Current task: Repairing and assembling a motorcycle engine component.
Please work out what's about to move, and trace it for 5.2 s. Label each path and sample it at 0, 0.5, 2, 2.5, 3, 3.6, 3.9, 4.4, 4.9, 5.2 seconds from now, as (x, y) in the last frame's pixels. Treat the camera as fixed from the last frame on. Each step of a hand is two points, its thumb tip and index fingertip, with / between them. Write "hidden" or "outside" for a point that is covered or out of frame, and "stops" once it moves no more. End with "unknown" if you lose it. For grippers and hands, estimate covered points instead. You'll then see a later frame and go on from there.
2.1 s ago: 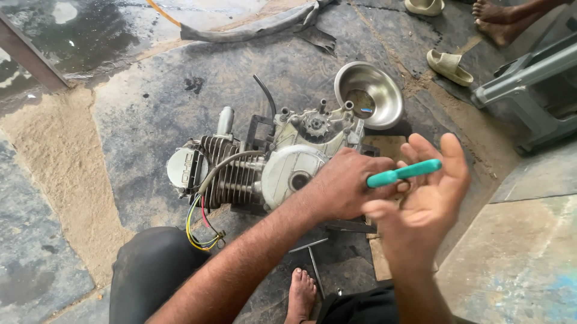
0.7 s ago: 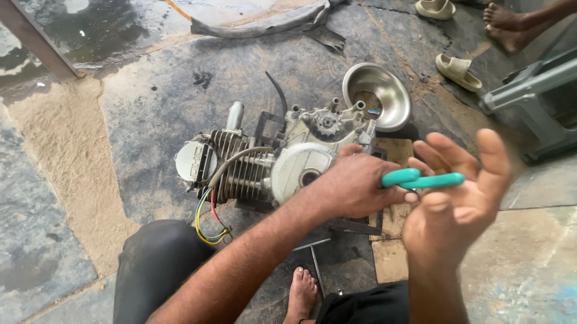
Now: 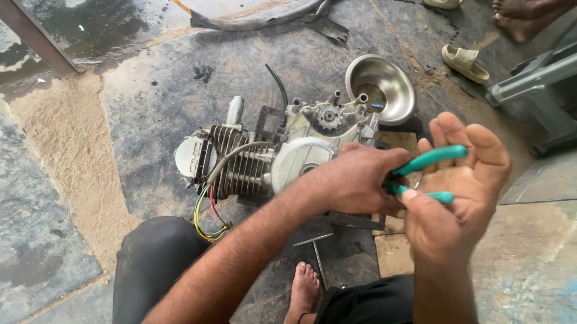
teal-handled pliers: (408, 180) (406, 179) (403, 176) (408, 183) (409, 184) (428, 180) (422, 181) (418, 189) (404, 193) (404, 193)
left hand: (404, 213)/(403, 173) (401, 209)/(404, 182) (404, 207)/(401, 180) (404, 203)/(397, 188) (402, 222)/(402, 186) (436, 171)/(422, 171) (424, 164)/(418, 169) (427, 181)/(428, 175) (417, 188)/(422, 180) (415, 186)/(418, 180)
right hand: (415, 190)/(479, 134) (429, 170)/(436, 142) (445, 171)/(436, 147) (373, 191)/(502, 165) (427, 181)/(476, 138) (454, 207)/(536, 146) (409, 204)/(490, 138) (433, 203)/(473, 153) (415, 210)/(461, 176) (422, 196)/(457, 172)

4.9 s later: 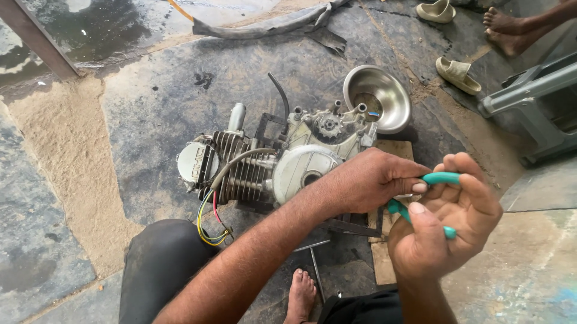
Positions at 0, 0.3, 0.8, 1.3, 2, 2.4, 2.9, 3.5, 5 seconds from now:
teal-handled pliers: (413, 196) (412, 196) (414, 183) (419, 179) (450, 193) (445, 188) (443, 191) (431, 194) (417, 193)
left hand: (426, 192)/(430, 184) (423, 189)/(426, 184) (417, 216)/(414, 188) (420, 200)/(413, 187) (398, 196)/(409, 148) (363, 190)/(364, 187) (363, 194)/(362, 186) (361, 194)/(354, 189) (350, 228)/(363, 157)
right hand: (424, 212)/(470, 180) (431, 199)/(466, 176) (436, 179)/(431, 166) (410, 205)/(489, 158) (471, 190)/(515, 162) (463, 184)/(501, 153) (449, 185)/(485, 156) (445, 169)/(463, 154) (429, 202)/(475, 159)

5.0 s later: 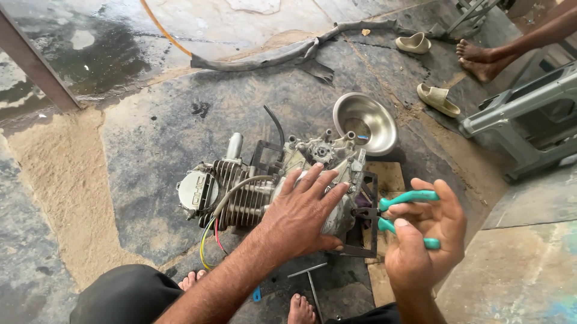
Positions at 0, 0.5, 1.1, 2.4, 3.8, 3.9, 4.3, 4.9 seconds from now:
teal-handled pliers: (393, 214) (393, 217) (397, 208) (397, 214) (428, 208) (428, 208) (426, 206) (420, 210)
motorcycle engine: (279, 191) (276, 190) (278, 191) (286, 189) (290, 192) stops
left hand: (336, 251)/(344, 183) (335, 251)/(342, 187) (336, 251)/(343, 187) (395, 224)/(380, 212) (345, 213)/(343, 205) (343, 211)/(340, 202) (347, 214)/(342, 201) (344, 200)/(345, 181)
right hand: (405, 222)/(440, 181) (404, 225)/(446, 192) (427, 199)/(434, 173) (368, 214)/(440, 185) (450, 202)/(474, 181) (452, 203)/(476, 181) (448, 200)/(475, 181) (436, 202)/(452, 184)

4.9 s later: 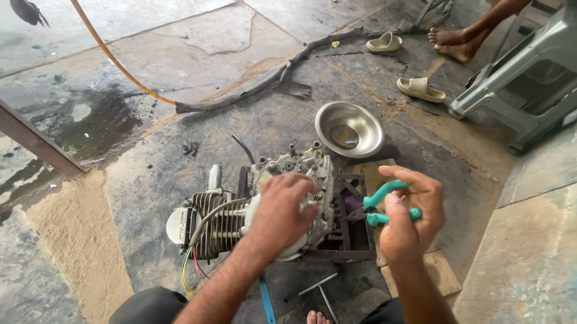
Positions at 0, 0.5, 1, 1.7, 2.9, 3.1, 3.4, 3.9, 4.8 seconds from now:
teal-handled pliers: (380, 207) (373, 207) (364, 210) (360, 211) (346, 208) (356, 209) (364, 209) (388, 203) (371, 201)
motorcycle engine: (258, 214) (254, 211) (248, 209) (247, 208) (245, 216) (245, 216) (245, 216) (249, 213) (248, 218)
left hand: (319, 210)/(317, 192) (313, 203)/(313, 191) (312, 203)/(313, 191) (313, 204)/(312, 192) (364, 226)/(347, 217) (361, 225)/(353, 214) (358, 236)/(358, 204) (324, 220)/(323, 217) (316, 221)/(308, 213)
right hand: (395, 196)/(403, 176) (390, 214)/(399, 165) (380, 220)/(391, 172) (373, 210)/(388, 188) (329, 229)/(368, 164) (322, 206)/(376, 169) (344, 205)/(357, 178) (402, 185)/(419, 165) (370, 190)/(380, 180)

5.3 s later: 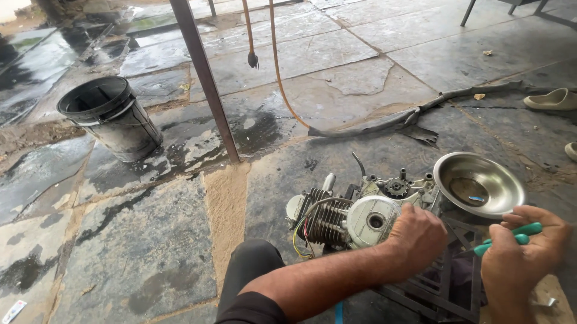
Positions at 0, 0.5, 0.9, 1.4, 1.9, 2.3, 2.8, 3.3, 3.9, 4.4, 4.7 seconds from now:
teal-handled pliers: (496, 242) (493, 236) (494, 238) (492, 233) (492, 233) (493, 233) (492, 233) (491, 232) (497, 233) (505, 231) (514, 229)
motorcycle engine: (362, 218) (362, 216) (364, 214) (365, 211) (365, 211) (362, 208) (362, 210) (363, 210) (362, 207) (368, 206) (367, 198)
left hand: (424, 236)/(413, 233) (430, 242)/(418, 236) (427, 235)/(415, 228) (428, 238)/(420, 231) (426, 238)/(420, 232) (420, 226)/(407, 227) (414, 232)/(409, 226) (419, 233)/(412, 229) (412, 222)/(404, 221) (418, 227)/(415, 227) (427, 235)/(421, 228)
right hand: (500, 229)/(522, 219) (493, 223)/(519, 208) (497, 223)/(517, 211) (494, 220)/(517, 207) (495, 218)/(516, 205) (496, 217)/(518, 202) (497, 217)/(523, 201) (495, 218)/(522, 201) (515, 220)/(546, 205) (524, 219)/(557, 205) (536, 221)/(572, 204)

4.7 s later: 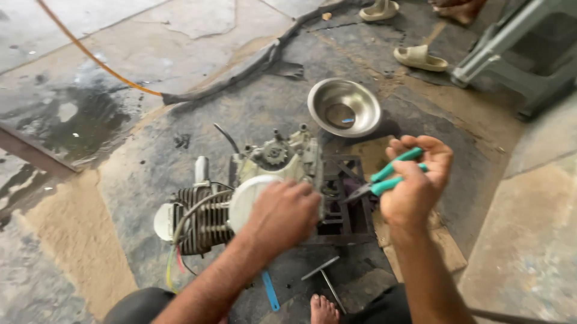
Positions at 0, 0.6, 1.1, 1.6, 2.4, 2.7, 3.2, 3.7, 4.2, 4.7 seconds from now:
teal-handled pliers: (384, 179) (383, 190) (380, 191) (380, 194) (377, 193) (373, 193) (370, 193) (369, 190) (350, 194) (346, 197)
motorcycle engine: (243, 200) (250, 209) (253, 213) (253, 212) (254, 215) (249, 212) stops
right hand: (398, 165)/(420, 141) (393, 174)/(415, 151) (392, 177)/(412, 153) (389, 179)/(409, 154) (390, 177)/(409, 154) (388, 177)/(409, 154) (387, 178)/(410, 153) (384, 178)/(406, 154) (364, 186)/(380, 154) (343, 190)/(355, 165)

